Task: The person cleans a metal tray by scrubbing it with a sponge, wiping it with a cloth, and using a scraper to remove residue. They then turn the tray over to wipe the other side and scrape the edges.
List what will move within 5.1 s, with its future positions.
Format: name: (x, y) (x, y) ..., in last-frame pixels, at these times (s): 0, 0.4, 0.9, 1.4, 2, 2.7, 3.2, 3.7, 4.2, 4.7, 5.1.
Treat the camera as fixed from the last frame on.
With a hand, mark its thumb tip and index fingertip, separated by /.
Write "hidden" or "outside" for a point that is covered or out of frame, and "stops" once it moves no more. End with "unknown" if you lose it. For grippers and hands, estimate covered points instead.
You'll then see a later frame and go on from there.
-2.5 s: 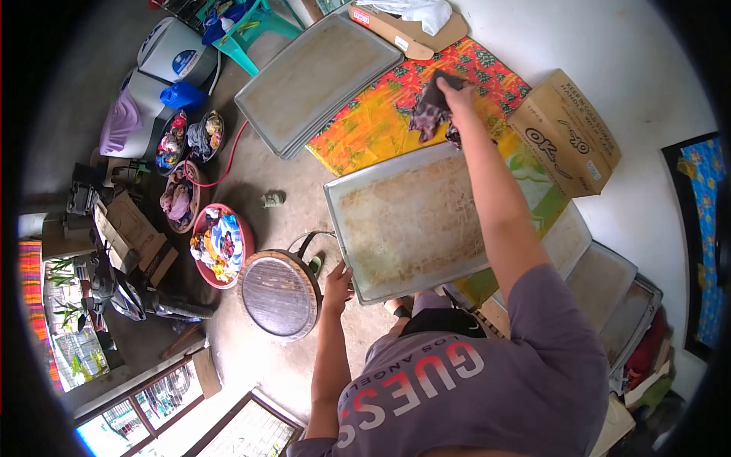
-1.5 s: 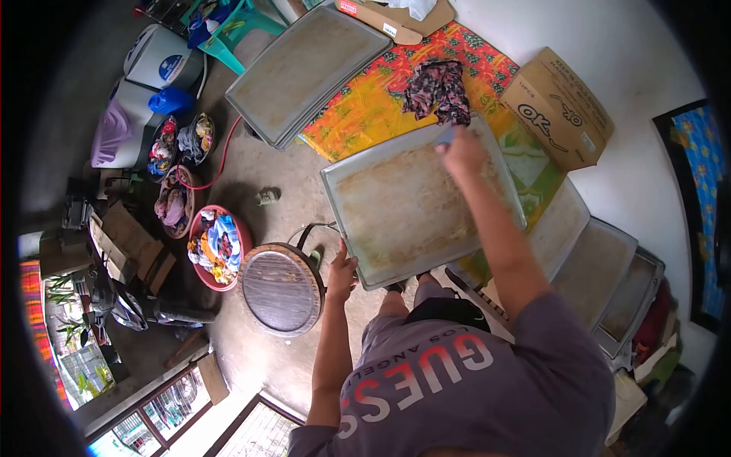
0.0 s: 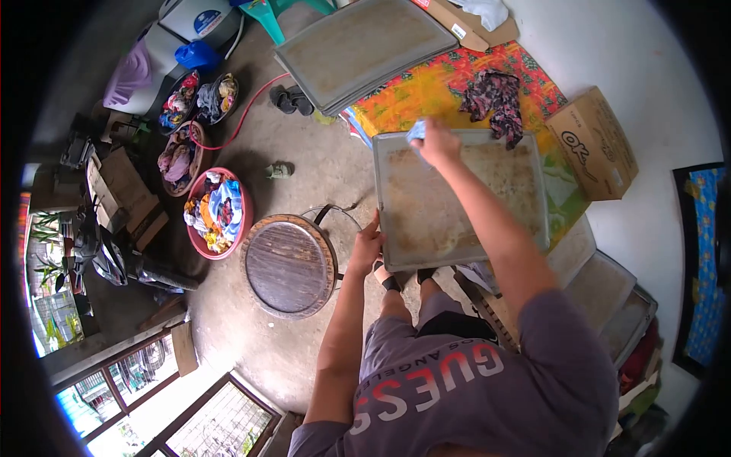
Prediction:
flat metal scraper: (417, 133) (404, 140) (400, 154) (442, 149) (470, 166) (535, 175) (544, 153) (541, 148) (541, 151) (538, 154) (534, 160)
left hand: (386, 236)/(376, 211) (385, 235)/(376, 211) (385, 231)/(376, 209) (386, 223)/(379, 203) (386, 222)/(380, 204) (386, 240)/(385, 227) (385, 241)/(377, 222) stops
right hand: (411, 148)/(421, 125) (396, 162)/(398, 139) (401, 162)/(406, 139) (432, 163)/(443, 144) (458, 179)/(473, 167) (522, 181)/(542, 176) (534, 160)/(550, 152) (530, 158)/(547, 145) (532, 160)/(547, 147) (534, 161)/(548, 147) (526, 169)/(542, 155)

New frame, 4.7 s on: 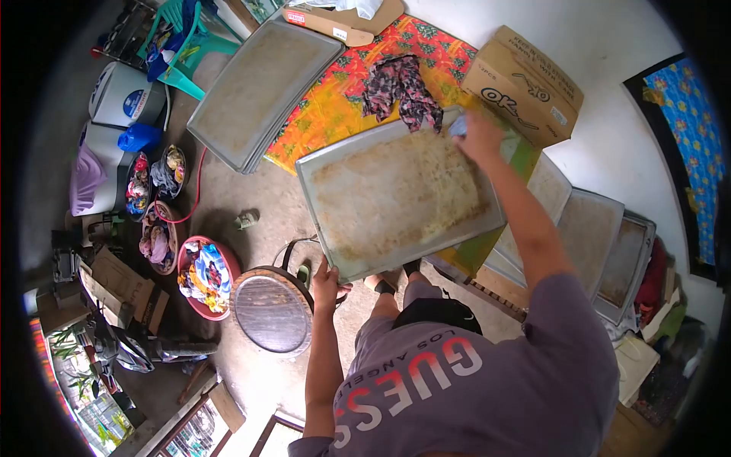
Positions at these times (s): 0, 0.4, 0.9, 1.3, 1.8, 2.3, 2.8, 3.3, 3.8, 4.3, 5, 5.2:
flat metal scraper: (459, 127) (456, 134) (457, 147) (442, 164) (437, 134) (404, 128) (479, 168) (469, 184) (448, 186) (427, 189) (432, 192) (416, 198)
right hand: (456, 136)/(468, 114) (450, 148)/(464, 126) (450, 164)/(463, 141) (444, 174)/(455, 152) (437, 141)/(454, 125) (392, 145)/(405, 126) (472, 175)/(490, 164) (464, 194)/(482, 178) (447, 199)/(458, 177) (425, 200)/(435, 179) (428, 201)/(442, 181) (416, 210)/(424, 188)

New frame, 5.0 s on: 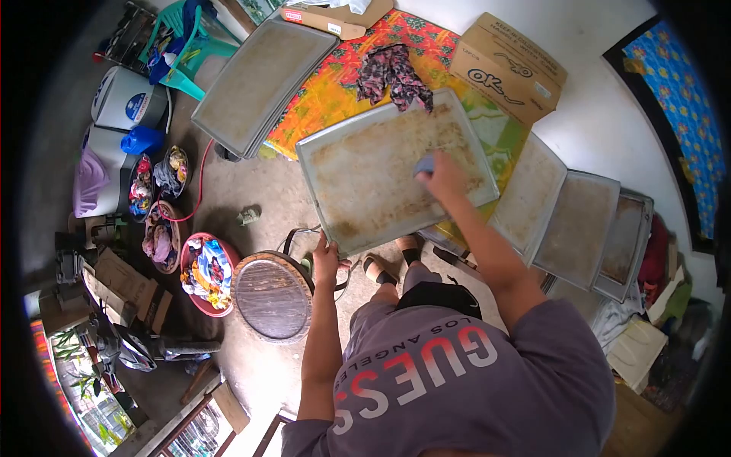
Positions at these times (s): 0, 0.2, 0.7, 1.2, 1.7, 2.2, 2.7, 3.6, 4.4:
flat metal scraper: (425, 166) (409, 171) (408, 155) (371, 195) (450, 170) (477, 167) (432, 175) (404, 201) (451, 205)
left hand: (334, 243)/(323, 230) (334, 243)/(323, 231) (333, 244)/(322, 231) (334, 243)/(324, 230) (339, 243)/(331, 231) (336, 245)/(329, 231) (345, 252)/(338, 239) (369, 258)/(360, 247) (373, 260)/(363, 251)
right hand: (421, 175)/(434, 155) (410, 183)/(416, 161) (405, 168)/(415, 149) (371, 206)/(377, 183) (450, 182)/(473, 163) (468, 176)/(491, 165) (436, 188)/(450, 169) (405, 212)/(417, 189) (460, 209)/(453, 200)

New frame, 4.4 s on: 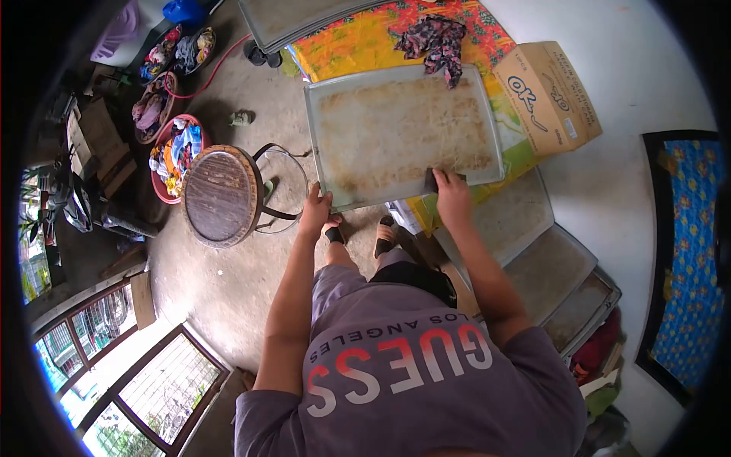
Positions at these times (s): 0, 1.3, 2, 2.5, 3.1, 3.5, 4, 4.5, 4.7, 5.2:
flat metal scraper: (431, 179) (472, 142) (479, 141) (456, 146) (510, 131) (507, 143) (491, 141) (493, 136) (494, 133) (501, 133)
right hand: (437, 187)/(434, 176) (480, 145)/(479, 142) (483, 148)/(484, 144) (464, 154)/(464, 152) (506, 134)/(518, 129) (502, 152)/(518, 134) (490, 151)/(507, 130) (488, 148)/(505, 126) (489, 143)/(505, 123) (493, 138)/(515, 123)

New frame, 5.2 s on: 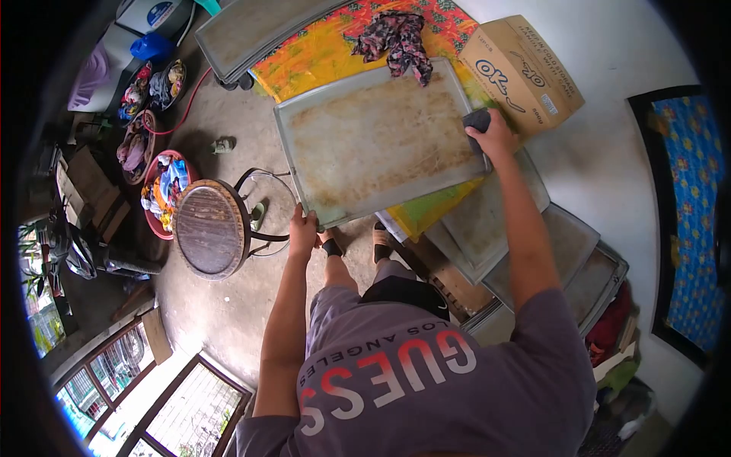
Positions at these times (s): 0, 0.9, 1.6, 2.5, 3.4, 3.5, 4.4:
flat metal scraper: (476, 122) (411, 133) (347, 121) (340, 82) (374, 138) (392, 148) (360, 149)
left hand: (312, 214)/(308, 204) (312, 213)/(309, 204) (311, 224)/(313, 211) (312, 223)/(314, 209) (321, 234)/(318, 205) (316, 236)/(312, 208) (314, 220)/(314, 211)
right hand: (469, 129)/(490, 109) (401, 146)/(425, 126) (341, 135)/(360, 107) (339, 96)/(348, 71) (365, 149)/(391, 125) (382, 159)/(409, 135) (354, 165)/(375, 142)

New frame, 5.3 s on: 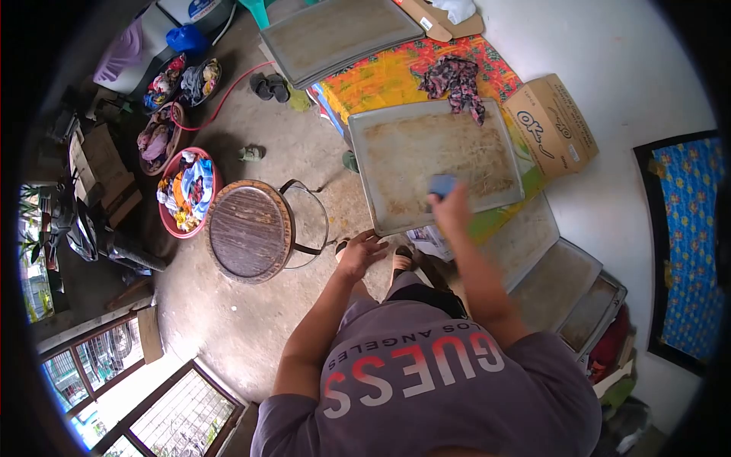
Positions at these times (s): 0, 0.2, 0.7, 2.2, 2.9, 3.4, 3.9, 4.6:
flat metal scraper: (441, 186) (397, 182) (379, 173) (468, 177) (489, 177) (437, 180) (450, 184) (478, 179)
left hand: (378, 245)/(380, 231) (379, 246)/(377, 233) (377, 252)/(373, 236) (375, 227)/(368, 215) (375, 227)/(371, 217) stops
right hand: (432, 195)/(457, 182) (394, 195)/(414, 174) (377, 181)/(400, 157) (456, 194)/(482, 171) (473, 190)/(499, 173) (427, 197)/(451, 171) (439, 201)/(465, 179) (466, 190)/(496, 173)

